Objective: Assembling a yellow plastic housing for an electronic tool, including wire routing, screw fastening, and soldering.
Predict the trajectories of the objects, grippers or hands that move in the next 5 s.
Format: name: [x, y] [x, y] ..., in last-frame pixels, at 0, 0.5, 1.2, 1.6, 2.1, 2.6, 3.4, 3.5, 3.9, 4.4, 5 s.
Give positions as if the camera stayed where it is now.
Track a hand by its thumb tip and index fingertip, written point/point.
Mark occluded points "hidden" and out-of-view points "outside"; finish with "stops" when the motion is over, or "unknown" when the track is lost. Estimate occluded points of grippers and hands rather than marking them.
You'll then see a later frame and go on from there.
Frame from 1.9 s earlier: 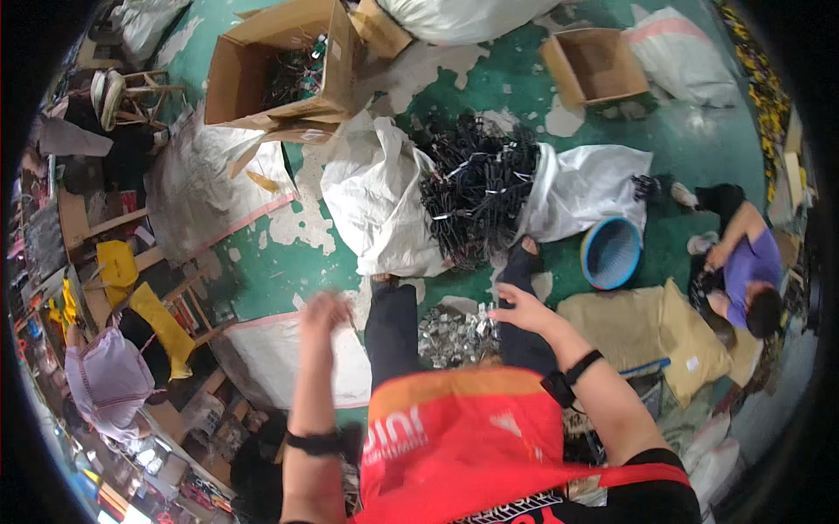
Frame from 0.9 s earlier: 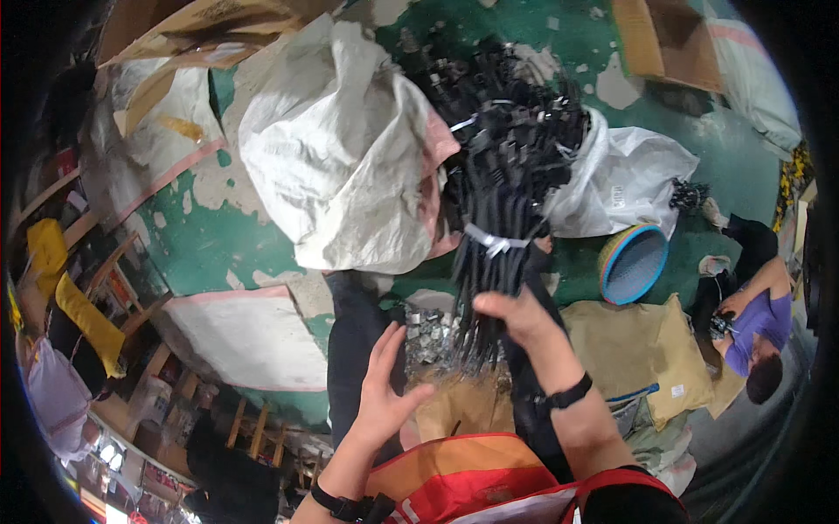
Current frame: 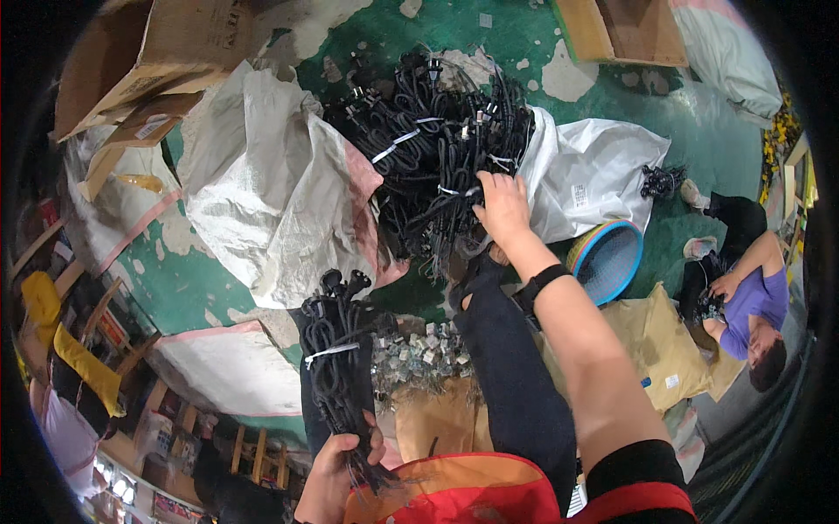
bundle of black power cords: [334, 358] [316, 355] [327, 362] [322, 377] [314, 407] [328, 430] [252, 516] [253, 519] outside outside outside
bundle of black power cords: [455, 196] [468, 196] [491, 208] [574, 226] [660, 361] [672, 488] outside outside outside outside [183, 510]
left hand: [350, 442]/[369, 421] [319, 442]/[340, 422] [329, 448]/[344, 431] [338, 482]/[349, 461] [337, 505]/[350, 485] [347, 510]/[366, 489] outside outside outside outside outside
right hand: [479, 199]/[484, 178] [439, 228]/[462, 227] [442, 236]/[456, 224] [480, 246]/[476, 234] [526, 369]/[546, 328] [581, 423]/[582, 369] outside/[523, 522] outside/[526, 517] [587, 469]/[615, 427] outside/[392, 506] [169, 492]/[167, 487]

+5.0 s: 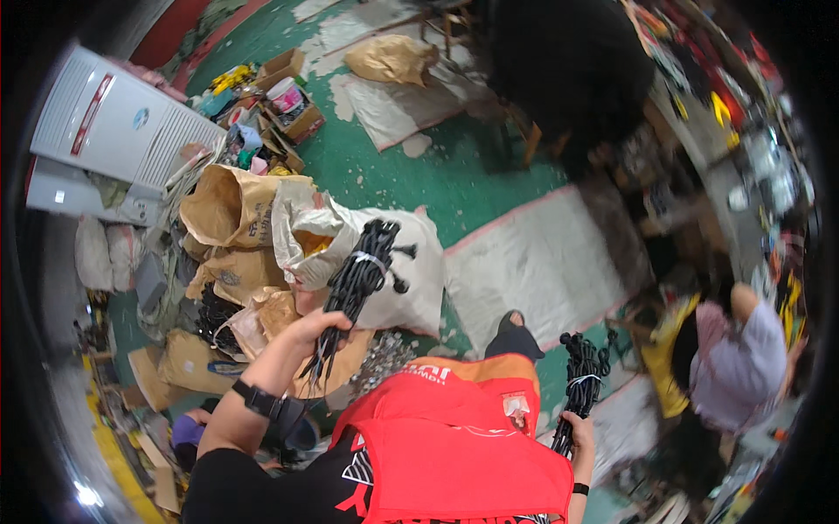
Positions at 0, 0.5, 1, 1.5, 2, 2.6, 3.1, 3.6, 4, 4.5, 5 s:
bundle of black power cords: [361, 272] [349, 315] [323, 175] [259, 78] [252, 53] [250, 16] outside outside outside outside outside
bundle of black power cords: [582, 380] [523, 181] [432, 67] [356, 15] outside outside outside outside outside outside outside
left hand: [346, 325]/[347, 325] [367, 346]/[371, 353] [326, 180]/[337, 189] [250, 90]/[250, 94] [250, 56]/[248, 63] [248, 16]/[247, 19] outside outside outside outside outside
right hand: [563, 416]/[564, 415] [559, 213]/[561, 206] [461, 71]/[465, 72] [362, 15]/[372, 18] outside outside outside outside outside outside outside

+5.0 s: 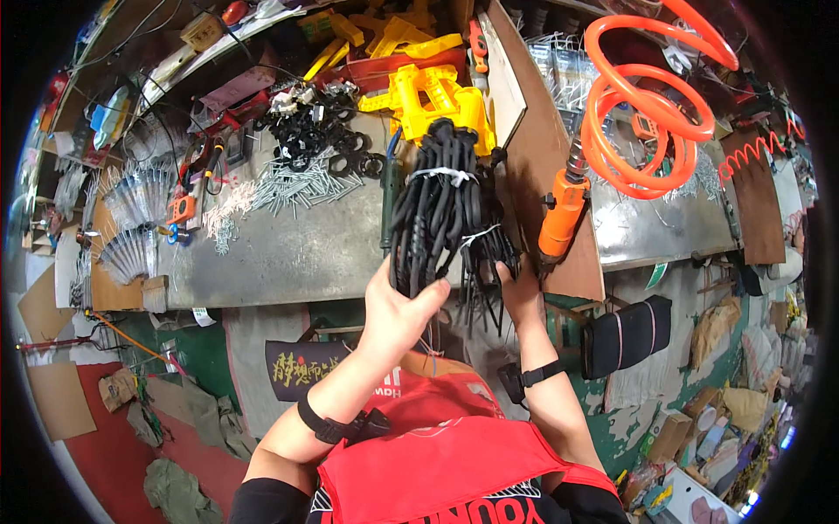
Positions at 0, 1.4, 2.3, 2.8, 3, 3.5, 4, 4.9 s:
bundle of black power cords: [438, 203] [442, 221] [457, 230] [454, 216] [459, 212] [451, 235] [463, 235] [463, 235]
bundle of black power cords: [488, 242] [472, 420] [465, 438] [407, 483] [383, 499] [375, 471] hidden hidden
left hand: [443, 284]/[429, 263] [398, 270]/[393, 251] [441, 273]/[438, 265] [461, 238]/[449, 245] [463, 242]/[443, 244] [446, 283]/[422, 263] [304, 290]/[304, 272] [336, 262]/[351, 246]
right hand: [498, 266]/[523, 249] [447, 444]/[476, 443] [446, 458]/[468, 458] [395, 483]/[397, 492] [371, 495]/[370, 504] [339, 489]/[344, 492] [498, 360]/[501, 357] [472, 233]/[475, 237]

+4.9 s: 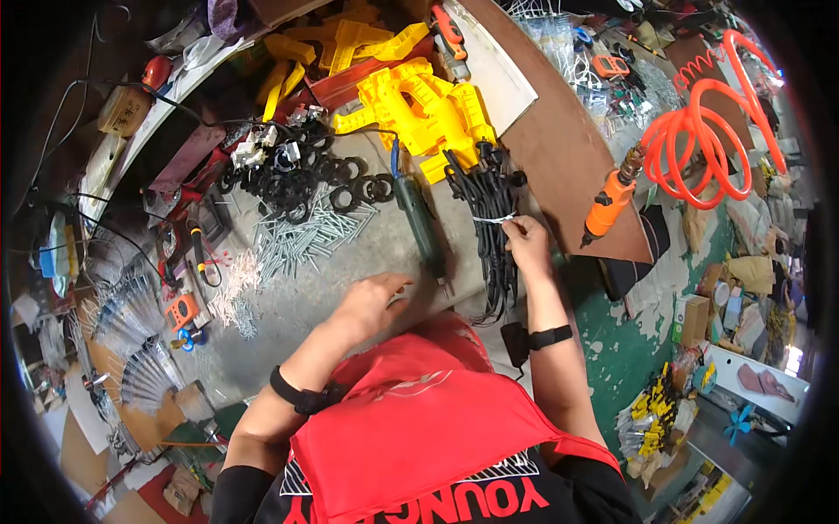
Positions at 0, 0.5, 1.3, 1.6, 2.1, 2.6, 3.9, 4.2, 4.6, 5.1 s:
bundle of black power cords: [493, 225] [487, 253] [490, 243] [486, 237] stops
left hand: [401, 301]/[409, 281] [497, 261]/[513, 223] [475, 272]/[494, 225] [359, 312]/[361, 298] [293, 342]/[295, 335] [283, 339]/[285, 333] [308, 355]/[319, 346] [314, 354]/[322, 340] [315, 348]/[317, 333] [207, 351]/[198, 344]
right hand: [506, 223]/[508, 225] [508, 247]/[510, 256] [596, 436]/[595, 432] [550, 363]/[545, 364] [536, 221]/[542, 223] [537, 220]/[546, 215] [380, 321]/[378, 310] [387, 322]/[380, 313] [388, 306]/[377, 299] [397, 327]/[388, 315]

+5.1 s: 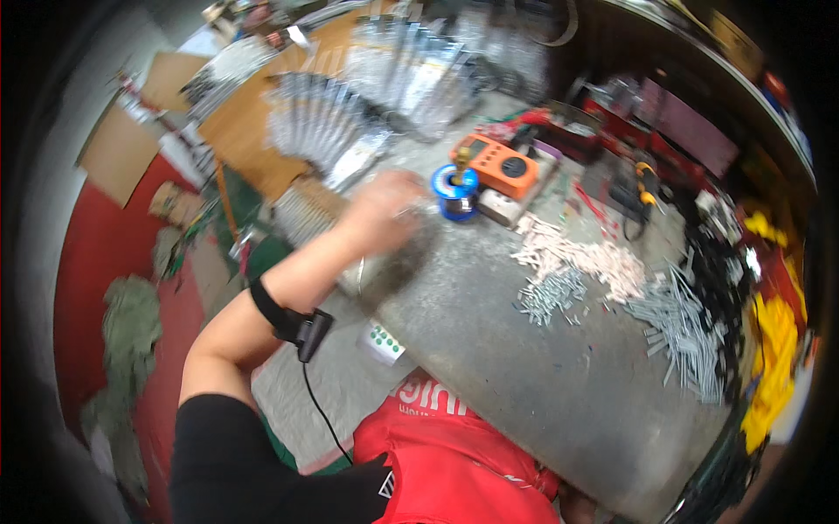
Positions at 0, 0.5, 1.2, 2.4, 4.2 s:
metal heating plate with white wires: hidden hidden hidden [542, 395] [569, 370]
left hand: [411, 228]/[420, 207] [358, 307]/[367, 304] [508, 279]/[526, 283] [520, 408]/[588, 372] [559, 391]/[600, 347]
right hand: [555, 475]/[561, 456] outside outside [560, 432]/[596, 388] [622, 401]/[616, 399]

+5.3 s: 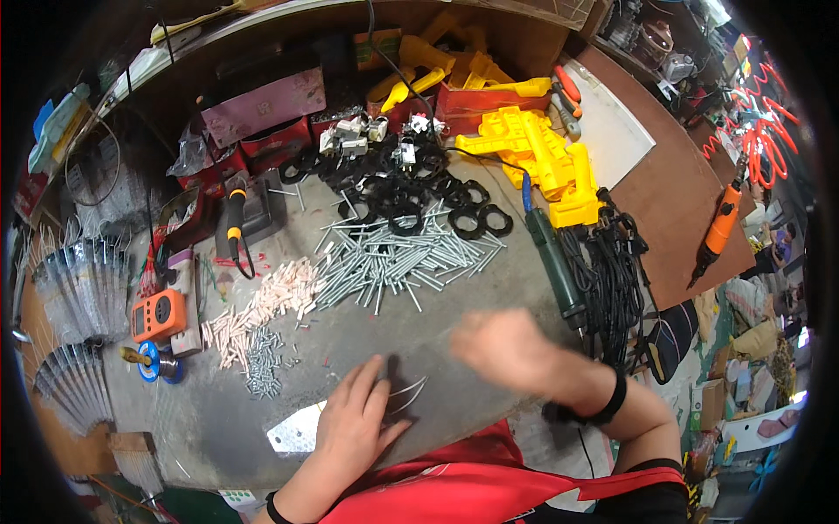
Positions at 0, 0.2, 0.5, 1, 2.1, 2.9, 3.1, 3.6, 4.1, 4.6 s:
yellow plastic pistol-grip housing: [501, 135] [501, 135] [503, 130] [376, 346] [267, 377] [272, 370] [257, 365] [270, 395] [296, 409] [396, 387]
long silver screw: hidden hidden hidden hidden [343, 379] [301, 371] [305, 349] hidden hidden hidden
long silver screw: hidden hidden hidden hidden hidden [298, 348] [303, 342] [266, 379] hidden hidden
left hand: [403, 423]/[389, 383] [399, 430]/[389, 376] [396, 440]/[389, 384] [365, 475]/[356, 382] [294, 418]/[287, 364] [314, 412]/[298, 369] [298, 403]/[284, 360] [315, 398]/[287, 375] [343, 438]/[330, 381] [391, 435]/[364, 382]
right hand: [466, 351]/[472, 346] [524, 192]/[517, 188] [506, 148]/[490, 130] [442, 364]/[419, 325] [386, 368]/[366, 364] [320, 365]/[284, 340] [307, 339]/[284, 310] [269, 358]/[260, 333] [382, 372]/[316, 356] [455, 395]/[418, 356]

